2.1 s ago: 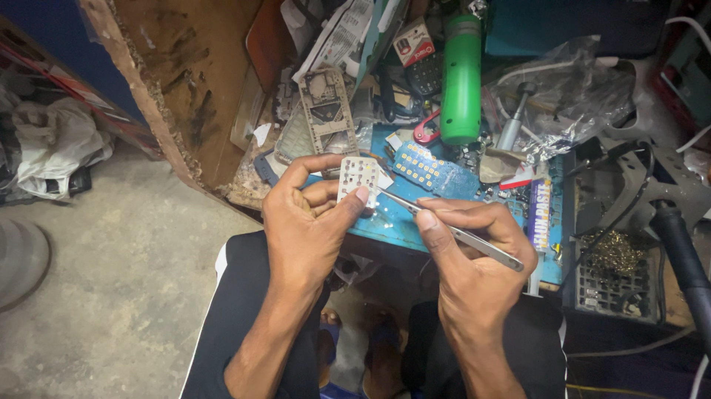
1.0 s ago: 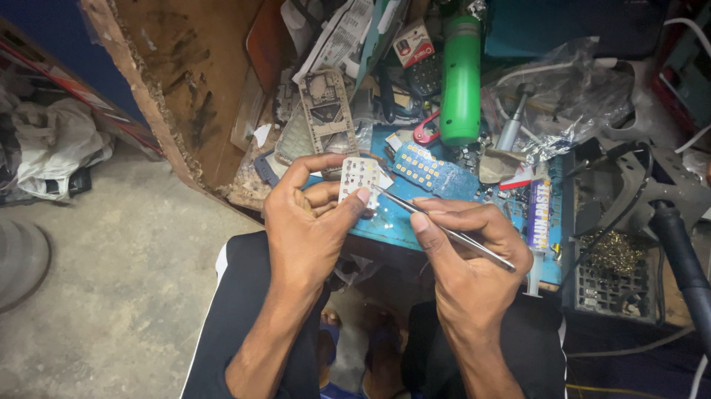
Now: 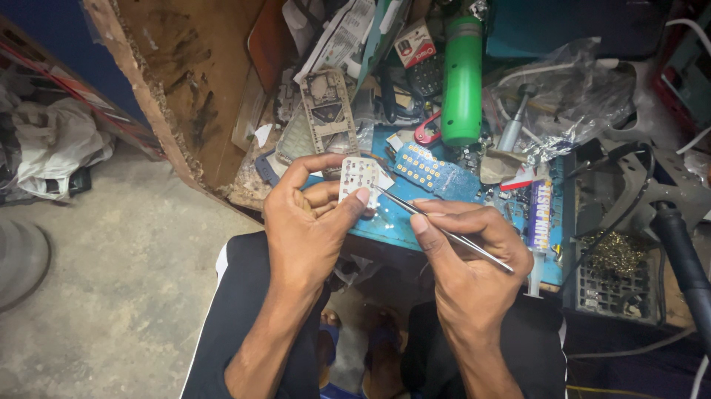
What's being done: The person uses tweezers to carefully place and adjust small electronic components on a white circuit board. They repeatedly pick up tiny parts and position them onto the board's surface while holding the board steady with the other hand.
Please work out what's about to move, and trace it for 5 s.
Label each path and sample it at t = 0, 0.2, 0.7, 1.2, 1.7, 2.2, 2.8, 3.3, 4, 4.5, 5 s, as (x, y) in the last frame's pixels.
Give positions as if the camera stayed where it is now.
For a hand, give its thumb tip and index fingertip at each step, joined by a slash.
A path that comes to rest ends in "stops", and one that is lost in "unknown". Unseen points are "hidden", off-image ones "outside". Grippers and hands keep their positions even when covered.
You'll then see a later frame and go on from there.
small white circuit board: (359, 182) (359, 182) (358, 182) (359, 182) (358, 179) (353, 171) (343, 187) stops
left hand: (366, 191)/(347, 159) (366, 193)/(347, 159) (366, 192)/(345, 157) (365, 193)/(344, 158) (365, 188)/(346, 155) (337, 182)/(339, 154) (329, 197)/(327, 183) (331, 194)/(328, 179) stops
right hand: (419, 221)/(434, 223) (420, 221)/(436, 223) (416, 223)/(431, 225) (413, 225)/(426, 224) (425, 222)/(443, 223) (430, 219)/(450, 217) (418, 227)/(431, 226) (418, 227)/(428, 226) stops

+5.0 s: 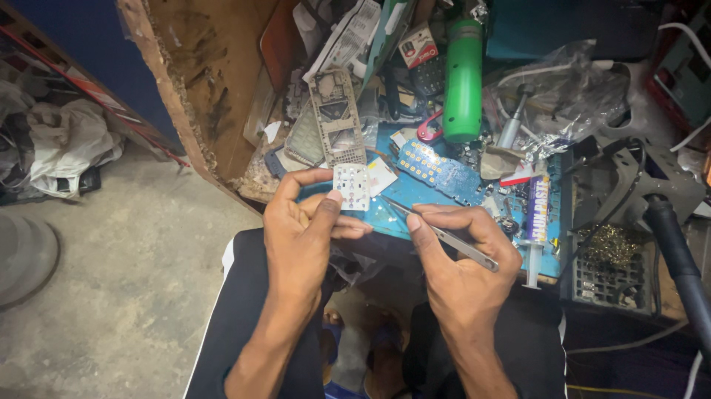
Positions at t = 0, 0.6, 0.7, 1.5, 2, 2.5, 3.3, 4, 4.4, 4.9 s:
small white circuit board: (351, 186) (349, 188) (349, 187) (350, 188) (349, 188) (354, 186) (365, 194) stops
metal tweezers: (440, 232) (441, 223) (439, 220) (436, 233) (438, 230) (457, 233) (433, 226) (431, 217) stops
left hand: (336, 192)/(333, 174) (334, 192)/(331, 177) (334, 192)/(331, 176) (334, 193)/(331, 176) (334, 193)/(331, 176) (339, 195)/(336, 174) (349, 196)/(353, 184) stops
right hand: (415, 220)/(426, 222) (415, 209)/(424, 210) (412, 209)/(421, 210) (411, 225)/(422, 224) (415, 219)/(424, 221) (428, 220)/(441, 219) (410, 217)/(422, 215) (411, 206)/(419, 207) stops

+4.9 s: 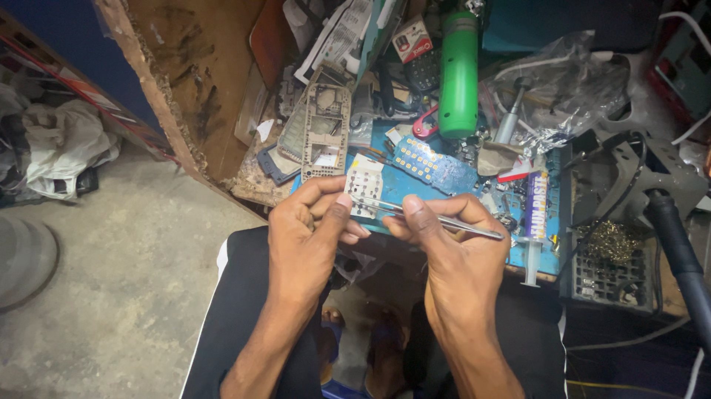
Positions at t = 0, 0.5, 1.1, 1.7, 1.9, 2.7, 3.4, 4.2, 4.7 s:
right hand: (413, 203)/(415, 211) (408, 216)/(426, 214) (403, 217)/(420, 218) (401, 217)/(418, 218) (401, 217)/(418, 217) (405, 214)/(422, 215) stops

